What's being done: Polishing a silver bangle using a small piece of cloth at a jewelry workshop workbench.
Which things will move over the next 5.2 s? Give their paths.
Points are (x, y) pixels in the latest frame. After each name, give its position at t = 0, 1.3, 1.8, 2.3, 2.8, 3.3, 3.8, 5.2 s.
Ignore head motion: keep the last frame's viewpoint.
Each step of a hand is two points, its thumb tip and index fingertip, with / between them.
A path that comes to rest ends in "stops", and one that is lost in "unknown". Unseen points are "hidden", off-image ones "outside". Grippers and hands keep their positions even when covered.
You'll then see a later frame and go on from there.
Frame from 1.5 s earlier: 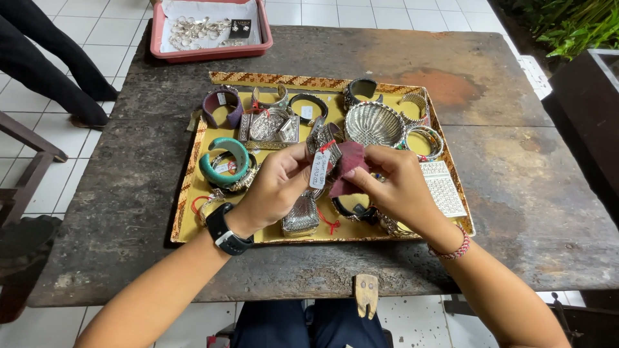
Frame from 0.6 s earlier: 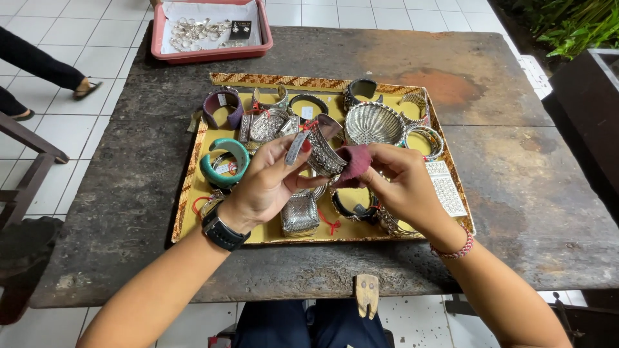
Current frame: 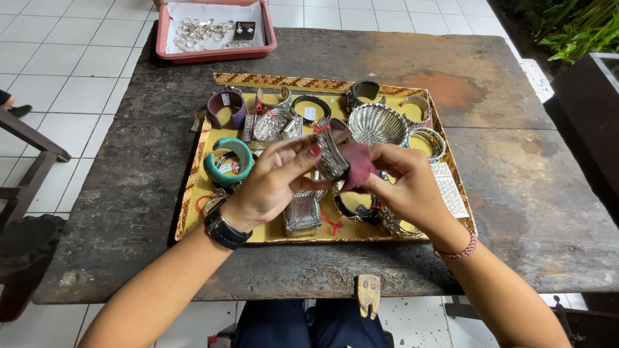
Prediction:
wide engraved silver bangle: (334, 150) (340, 168) (330, 163) (331, 142) (350, 161) (340, 157) (353, 165) (335, 151)
maroon polishing cloth: (356, 164) (363, 182) (370, 163) (372, 137) (375, 139) (360, 138) (370, 143) (362, 146)
left hand: (317, 145)/(333, 148) (309, 152)/(328, 158) (291, 158)/(313, 159) (326, 177)/(334, 173) (343, 190)/(342, 195) (337, 183)/(341, 191) (336, 187)/(349, 194) (350, 182)/(343, 172)
right hand: (347, 175)/(353, 172) (352, 191)/(353, 194) (371, 168)/(361, 169) (375, 143)/(365, 123) (381, 137)/(365, 129) (355, 171)/(351, 130) (361, 158)/(351, 142) (355, 177)/(352, 135)

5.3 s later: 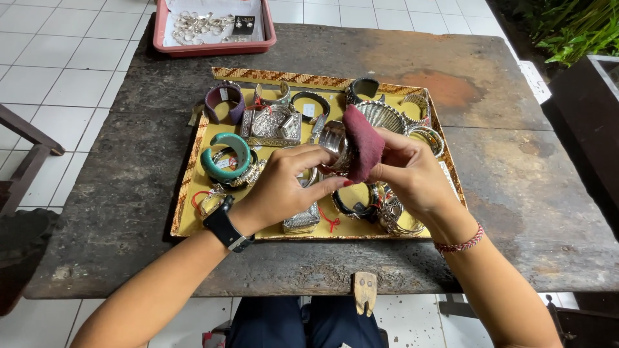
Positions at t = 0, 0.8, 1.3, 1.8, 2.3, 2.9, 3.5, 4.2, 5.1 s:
wide engraved silver bangle: (335, 147) (346, 154) (348, 156) (350, 164) (338, 187) (348, 181) (348, 193) (351, 201) (354, 214)
maroon polishing cloth: (363, 143) (382, 140) (380, 147) (380, 150) (363, 173) (371, 164) (376, 172) (373, 174) (347, 182)
left hand: (348, 175)/(343, 167) (340, 179)/(346, 175) (338, 179)/(341, 175) (342, 183)/(343, 179) (341, 195)/(341, 179) (341, 201)/(350, 168) (338, 204)/(357, 171) (341, 213)/(359, 182) (351, 220)/(332, 206)
right hand: (355, 173)/(354, 133) (379, 164)/(371, 158) (369, 158)/(369, 167) (374, 167)/(375, 172) (354, 194)/(360, 200) (365, 183)/(366, 194) (366, 190)/(368, 204) (364, 200)/(376, 212) (365, 207)/(375, 215)

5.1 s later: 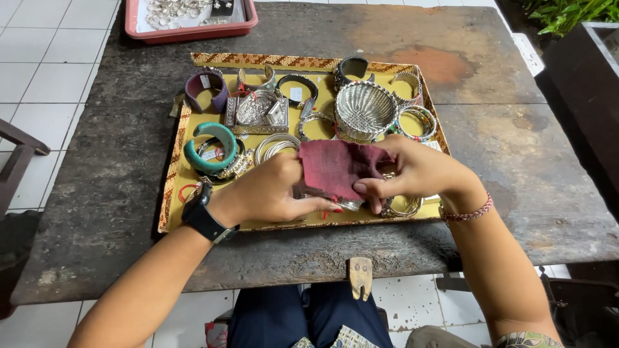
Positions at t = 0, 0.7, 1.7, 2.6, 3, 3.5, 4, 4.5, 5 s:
wide engraved silver bangle: (346, 201) (339, 158) (334, 151) (327, 149) (328, 151) (334, 160) (341, 159) (343, 151) (327, 151)
maroon polishing cloth: (338, 168) (402, 100) (348, 138) (344, 152) (344, 162) (346, 163) (350, 149) (371, 109) (339, 146)
left hand: (343, 207)/(323, 194) (326, 178)/(335, 151) (326, 165)/(332, 139) (328, 164)/(334, 136) (333, 168)/(335, 138) (334, 168)/(335, 142) (337, 176)/(333, 153) (329, 176)/(321, 160) (333, 169)/(321, 158)
right hand: (357, 192)/(368, 201) (377, 114)/(394, 100) (360, 146)/(346, 134) (338, 161)/(337, 142) (345, 155)/(340, 150) (349, 140)/(343, 153) (349, 143)/(345, 147) (400, 104)/(377, 113) (346, 156)/(341, 119)

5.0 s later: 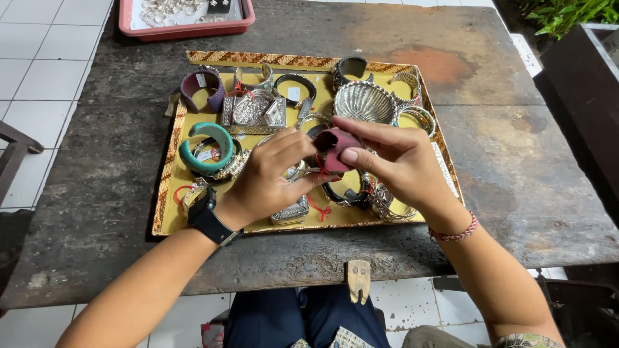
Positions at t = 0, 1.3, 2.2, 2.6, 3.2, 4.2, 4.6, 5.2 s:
wide engraved silver bangle: (325, 155) (334, 156) (343, 152) (346, 152) (345, 156) (328, 141) (333, 146) (341, 153)
maroon polishing cloth: (338, 150) (356, 146) (354, 120) (359, 135) (366, 147) (361, 152) (365, 152) (360, 130)
left hand: (331, 173)/(319, 162) (329, 173)/(321, 154) (328, 173)/(326, 160) (331, 176)/(330, 155) (334, 180)/(331, 160) (334, 171)/(334, 150) (336, 177)/(338, 171) (342, 188)/(335, 179)
right hand: (344, 160)/(340, 122) (347, 152)/(332, 121) (378, 111)/(357, 118) (375, 117)/(358, 135) (365, 132)/(360, 140) (367, 131)/(361, 132) (362, 134)/(356, 131) (378, 124)/(375, 113)

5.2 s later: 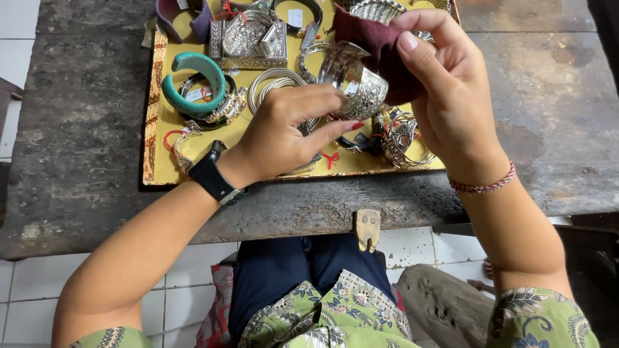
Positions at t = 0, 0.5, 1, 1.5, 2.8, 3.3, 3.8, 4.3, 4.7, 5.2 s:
wide engraved silver bangle: (354, 82) (341, 80) (342, 95) (343, 97) (340, 77) (349, 92) (351, 89) (332, 61) (319, 51) (326, 61)
maroon polishing cloth: (379, 50) (351, 52) (352, 77) (354, 80) (349, 53) (361, 81) (358, 69) (373, 56) (382, 45) (390, 45)
left hand: (353, 126)/(346, 115) (349, 108)/(321, 123) (350, 112)/(334, 113) (349, 116)/(338, 110) (344, 103)/(333, 102) (348, 120)/(342, 112) (349, 119)/(347, 109) (344, 100)/(312, 113) (332, 81)/(297, 97) (336, 94)/(309, 113)
right hand: (403, 40)/(399, 26) (396, 48)/(379, 33) (360, 79)/(366, 66) (354, 86)/(365, 79) (375, 71)/(362, 62) (373, 78)/(373, 87) (372, 79)/(368, 83) (382, 48)/(379, 61) (392, 39)/(388, 36) (386, 44)/(384, 47)

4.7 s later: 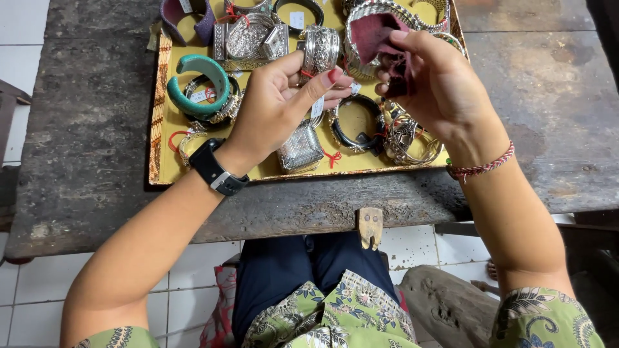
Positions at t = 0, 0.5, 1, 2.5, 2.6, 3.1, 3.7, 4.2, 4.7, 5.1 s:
wide engraved silver bangle: (320, 51) (327, 61) (328, 64) (323, 66) (323, 66) (326, 63) (331, 62) (332, 60) (333, 65) (339, 66)
maroon polishing cloth: (381, 44) (389, 45) (380, 52) (354, 75) (354, 73) (354, 77) (363, 77) (367, 78) (368, 83) (384, 56)
left hand: (333, 80)/(299, 97) (337, 94)/(310, 112) (339, 99)/(316, 113) (327, 101)/(330, 93) (323, 100)/(318, 106) (325, 104)/(326, 97) (318, 103)/(322, 104) (308, 104)/(322, 104) (332, 108)/(328, 104) (336, 110)/(331, 105)
right hand: (391, 38)/(387, 36) (385, 44)/(383, 46) (385, 44)/(382, 63) (351, 86)/(345, 45) (348, 87)/(356, 60) (351, 90)/(363, 58) (363, 87)/(378, 59) (370, 85)/(389, 61) (368, 83)/(387, 63) (399, 36)/(389, 30)

